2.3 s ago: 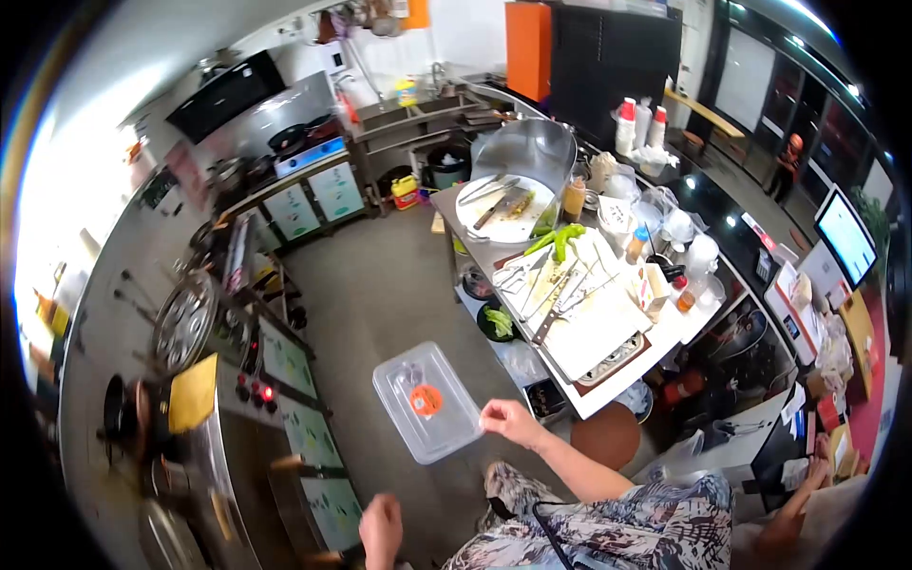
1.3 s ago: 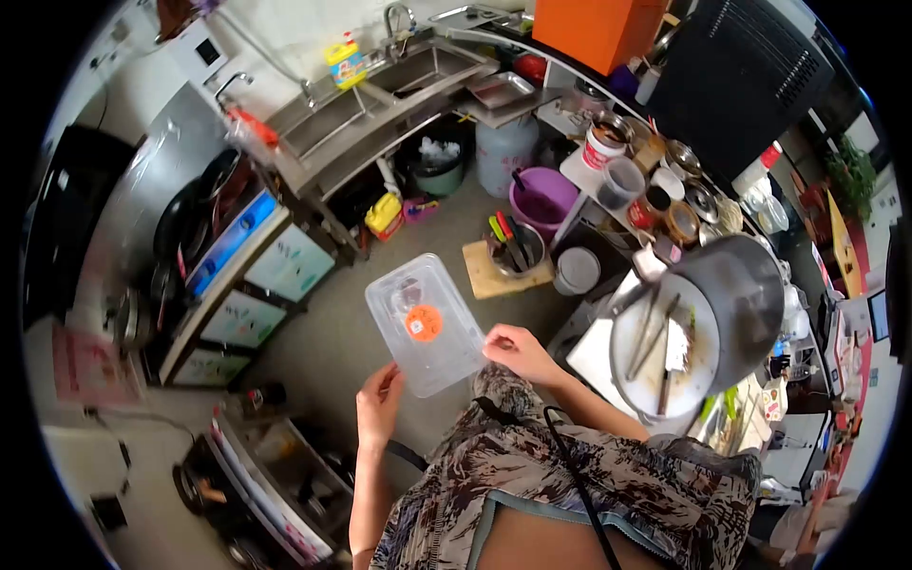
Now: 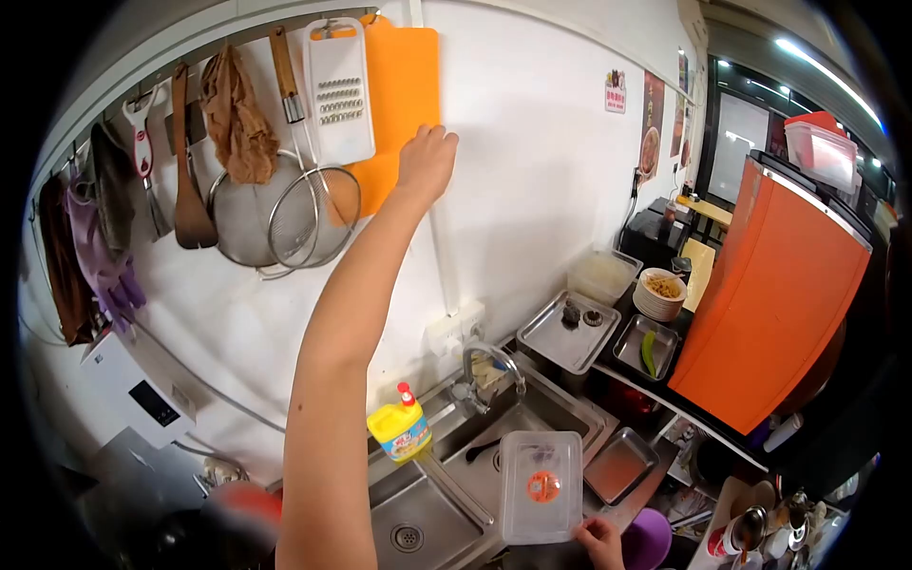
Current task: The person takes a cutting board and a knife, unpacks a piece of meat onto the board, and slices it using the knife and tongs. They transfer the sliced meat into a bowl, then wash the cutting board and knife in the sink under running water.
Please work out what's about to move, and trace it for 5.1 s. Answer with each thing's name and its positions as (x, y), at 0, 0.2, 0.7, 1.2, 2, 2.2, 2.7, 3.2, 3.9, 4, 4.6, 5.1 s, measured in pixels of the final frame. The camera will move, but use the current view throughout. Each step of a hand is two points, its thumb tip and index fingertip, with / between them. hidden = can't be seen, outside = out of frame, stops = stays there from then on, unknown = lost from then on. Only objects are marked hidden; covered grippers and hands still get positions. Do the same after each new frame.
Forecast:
clear plastic lid with orange sticker: (542, 487) (532, 474) (556, 463) (565, 479) (614, 525) (594, 526) (591, 536) (563, 542) (577, 550) (578, 552) (593, 561) outside
clear plastic container: (542, 489) (531, 471) (558, 458) (572, 472) (631, 526) (611, 531) (583, 536) (548, 542) (559, 550) (562, 550) (580, 559) outside
orange cutting board: (390, 114) (394, 103) (418, 84) (583, 199) (603, 544) (579, 547) (573, 550) (562, 551) (577, 559) (579, 560) outside outside
dark red piece of meat: hidden hidden hidden hidden hidden hidden hidden (574, 522) (587, 531) (591, 532) hidden hidden
left hand: (452, 151)/(449, 144) (452, 132)/(459, 120) (473, 103)/(474, 109) (572, 153)/(580, 146) (586, 504)/(576, 507) (568, 507)/(556, 513) (569, 519)/(560, 526) (561, 526)/(554, 531) (579, 536)/(570, 541) (580, 537)/(571, 543) (594, 547)/(584, 550) outside
right hand: (579, 527)/(579, 530) (570, 517)/(571, 518) (589, 508)/(587, 510) (600, 528)/(602, 528) outside outside outside (612, 562)/(615, 565) outside outside outside outside

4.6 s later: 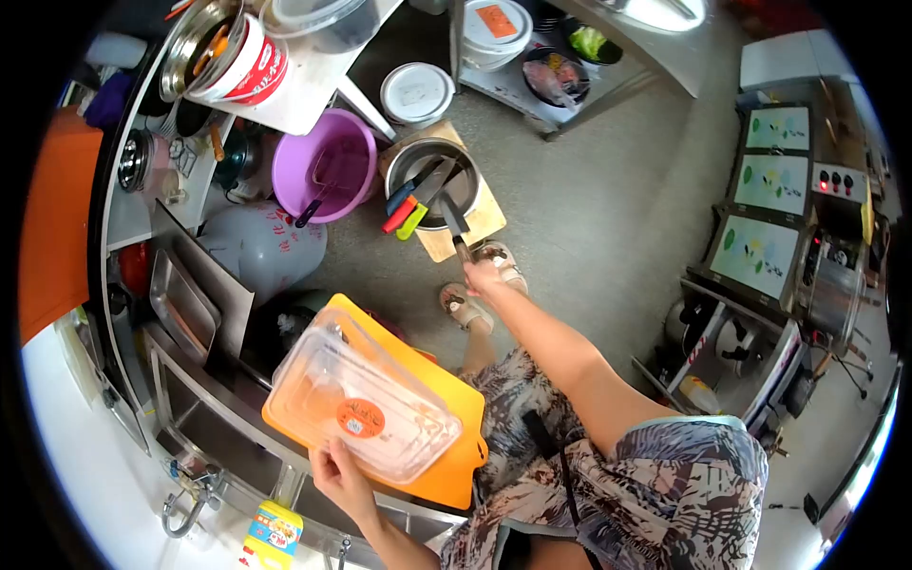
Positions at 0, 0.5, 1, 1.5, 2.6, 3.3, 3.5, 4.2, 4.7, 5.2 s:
clear plastic lid with orange sticker: (361, 410) (658, 348) (858, 227) hidden hidden hidden hidden hidden hidden hidden
clear plastic container: (366, 393) (575, 305) (825, 213) hidden hidden hidden hidden hidden hidden hidden
orange cutting board: (379, 403) (600, 355) (830, 246) (849, 114) hidden hidden hidden hidden hidden hidden
kitchen knife with brown handle: (456, 231) (807, 281) hidden hidden hidden hidden hidden hidden hidden hidden
left hand: (333, 441)/(343, 453) (550, 377)/(541, 390) (835, 203)/(828, 207) unknown
right hand: (464, 261)/(466, 272) (669, 325)/(652, 321) (843, 251)/(840, 252) unknown

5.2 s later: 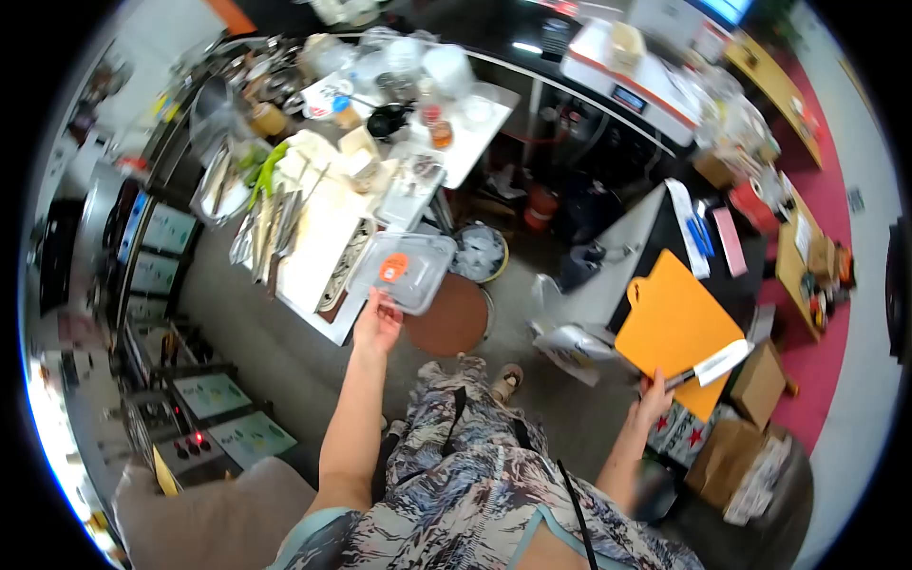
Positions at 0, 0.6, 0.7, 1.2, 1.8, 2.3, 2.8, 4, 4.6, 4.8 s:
clear plastic lid with orange sticker: (399, 269) (316, 169) (309, 158) (312, 150) (312, 150) (312, 150) hidden hidden hidden hidden
kitchen knife with brown handle: (708, 368) (740, 377) (729, 352) (701, 298) (687, 307) (686, 316) (700, 332) (717, 289) (715, 312) (695, 366)
dark red piece of meat: (423, 168) (423, 168) (423, 168) (423, 168) (397, 142) (401, 146) (495, 155) (689, 313) (681, 318) (679, 318)
small clear plastic bag: (418, 172) (418, 172) (418, 172) (419, 166) (390, 136) (396, 135) (484, 141) (678, 298) (669, 301) (669, 299)
left hand: (359, 283)/(365, 284) (289, 177)/(287, 186) (294, 160)/(286, 164) (406, 176)/(401, 177) (375, 135)/(368, 142) (384, 120)/(376, 132) (482, 122)/(471, 132) (684, 293)/(677, 298) (679, 296)/(671, 291) (679, 296)/(668, 291)
right hand: (661, 369)/(669, 367) (672, 394)/(682, 391) (669, 376)/(678, 375) (639, 334)/(657, 327) (632, 347)/(642, 343) (634, 357)/(640, 355) (660, 375)/(669, 373) (696, 325)/(694, 323) (701, 349)/(698, 352) (694, 407)/(693, 406)

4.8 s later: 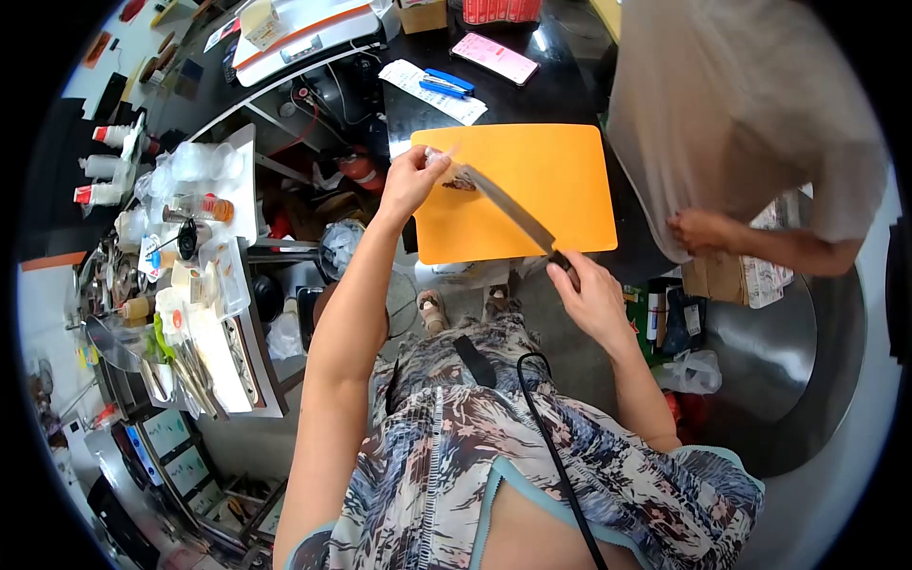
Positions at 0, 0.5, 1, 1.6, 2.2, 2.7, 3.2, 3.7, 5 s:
kitchen knife with brown handle: (516, 215) (502, 214) (522, 204) (518, 204) (503, 224) (504, 226) (509, 207) (520, 222) (557, 255)
dark red piece of meat: (459, 181) (472, 176) (473, 174) (454, 175) (459, 177) (458, 172) (480, 180) stops
small clear plastic bag: (449, 168) (461, 168) (462, 172) (442, 174) (447, 182) (442, 183) (448, 185) (460, 188) (495, 202)
left hand: (446, 159)/(438, 163) (460, 166)/(453, 163) (456, 181)/(442, 179) (430, 175)/(422, 163) (449, 160)/(422, 160) (434, 161)/(432, 167) (449, 146)/(435, 150) (457, 157)/(453, 162) (488, 181)/(479, 182)
right hand: (553, 261)/(560, 256) (536, 266)/(550, 262) (541, 255)/(559, 254) (541, 255)/(546, 256) (533, 271)/(544, 267) (533, 274)/(545, 268) (539, 257)/(549, 253) (548, 274)/(558, 267) (585, 307)/(587, 294)

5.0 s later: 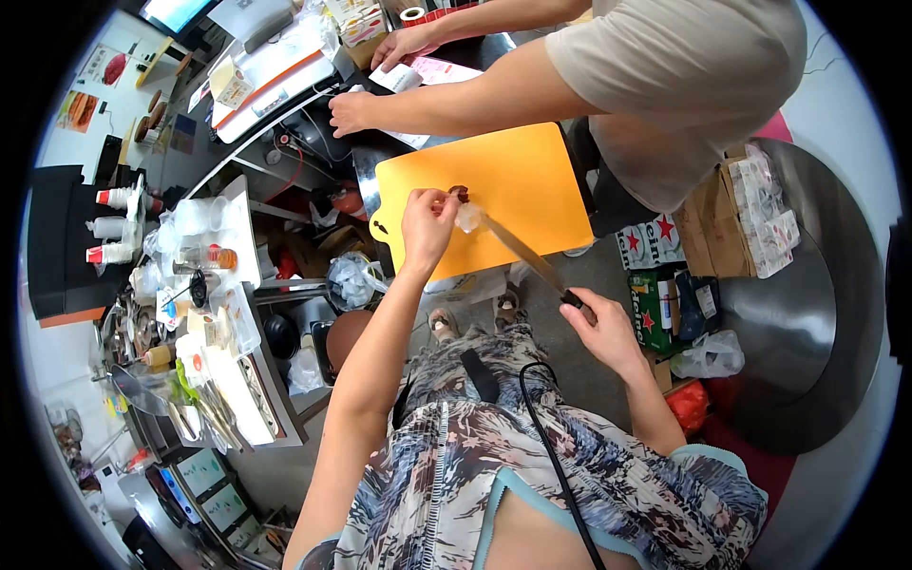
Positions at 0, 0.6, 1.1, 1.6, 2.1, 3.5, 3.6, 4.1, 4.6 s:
kitchen knife with brown handle: (530, 259) (511, 243) (520, 233) (509, 228) (504, 226) (470, 200) (455, 194) (443, 175) (470, 176)
small clear plastic bag: (467, 217) (442, 207) (469, 211) (465, 212) (462, 217) (300, 278) hidden hidden hidden
left hand: (455, 197)/(447, 200) (456, 281)/(461, 268) (460, 182)/(444, 185) (445, 195)/(437, 199) (432, 221)/(426, 222) (298, 282)/(289, 279) (301, 287)/(286, 282) (315, 275)/(305, 266) (404, 214)/(396, 191)
right hand: (565, 307)/(569, 293) (543, 291)/(546, 284) (560, 275)/(566, 261) (547, 263)/(550, 266) (541, 261)/(546, 272) (506, 244)/(504, 248) (488, 241)/(489, 243) (456, 231)/(467, 236) (507, 213)/(524, 213)

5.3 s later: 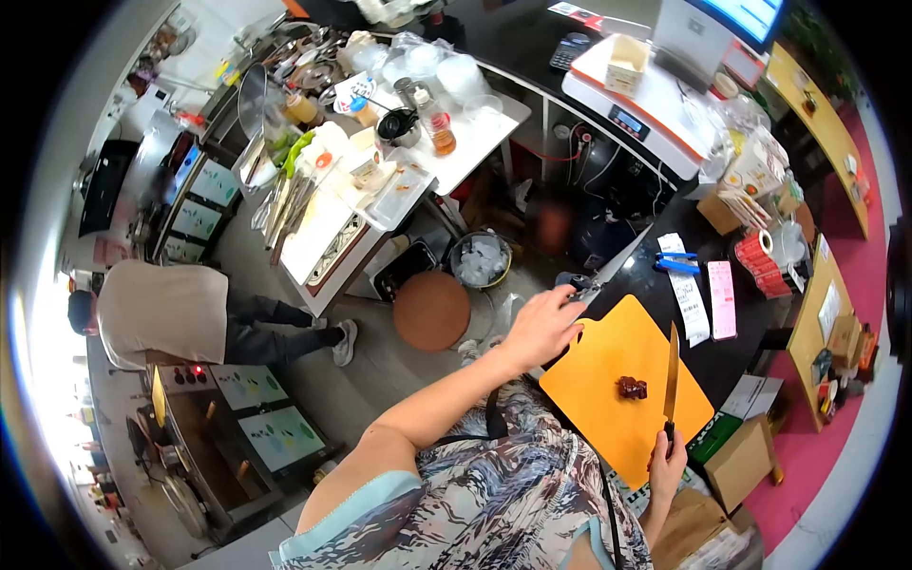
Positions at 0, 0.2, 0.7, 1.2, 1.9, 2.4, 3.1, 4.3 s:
kitchen knife with brown handle: (671, 382) (668, 371) (641, 348) (605, 309) (539, 269) (497, 256) (501, 252) hidden
metal tongs: (296, 205) (296, 205) (296, 205) (296, 205) (296, 205) (296, 205) (299, 188) (363, 238)
left hand: (578, 329)/(581, 306) (515, 270)/(522, 260) (423, 216)/(461, 219) (368, 237)/(370, 238) (275, 220)/(269, 218) (282, 207)/(272, 199) (303, 197)/(302, 198) (339, 250)/(356, 254)
right hand: (663, 436)/(660, 442) (657, 424)/(654, 431) (631, 400)/(627, 408) (601, 366)/(600, 374) (542, 319)/(554, 316) (492, 291)/(515, 294) (500, 289)/(516, 294) (567, 338)/(573, 332)

